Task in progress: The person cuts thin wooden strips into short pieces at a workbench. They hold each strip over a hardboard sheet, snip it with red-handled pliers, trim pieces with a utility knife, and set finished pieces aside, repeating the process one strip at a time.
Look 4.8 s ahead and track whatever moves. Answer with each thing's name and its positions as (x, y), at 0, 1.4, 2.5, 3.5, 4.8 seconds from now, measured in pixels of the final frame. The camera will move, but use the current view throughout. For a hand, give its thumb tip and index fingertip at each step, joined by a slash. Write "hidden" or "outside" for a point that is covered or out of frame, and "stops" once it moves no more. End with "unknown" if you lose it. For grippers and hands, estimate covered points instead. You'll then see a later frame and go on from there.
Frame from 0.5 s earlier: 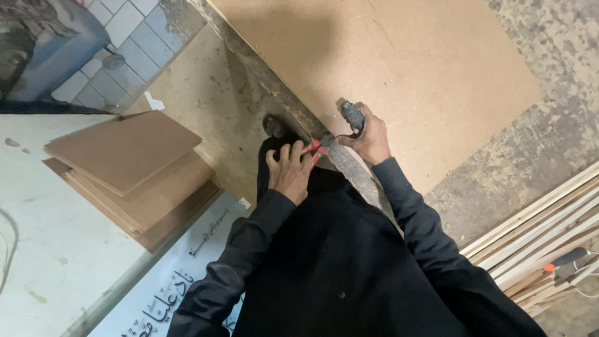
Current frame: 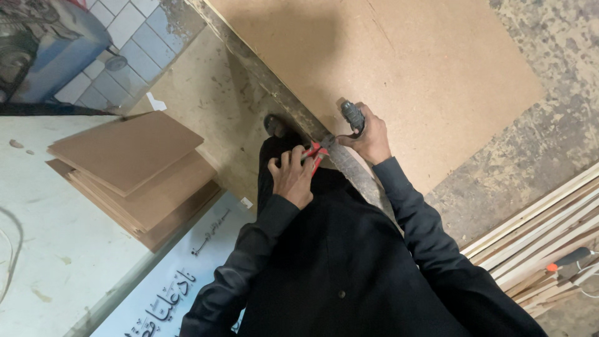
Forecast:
left hand: (304, 183)/(309, 164) (307, 171)/(310, 153) (310, 175)/(310, 154) (308, 173)/(314, 155) (305, 189)/(315, 171)

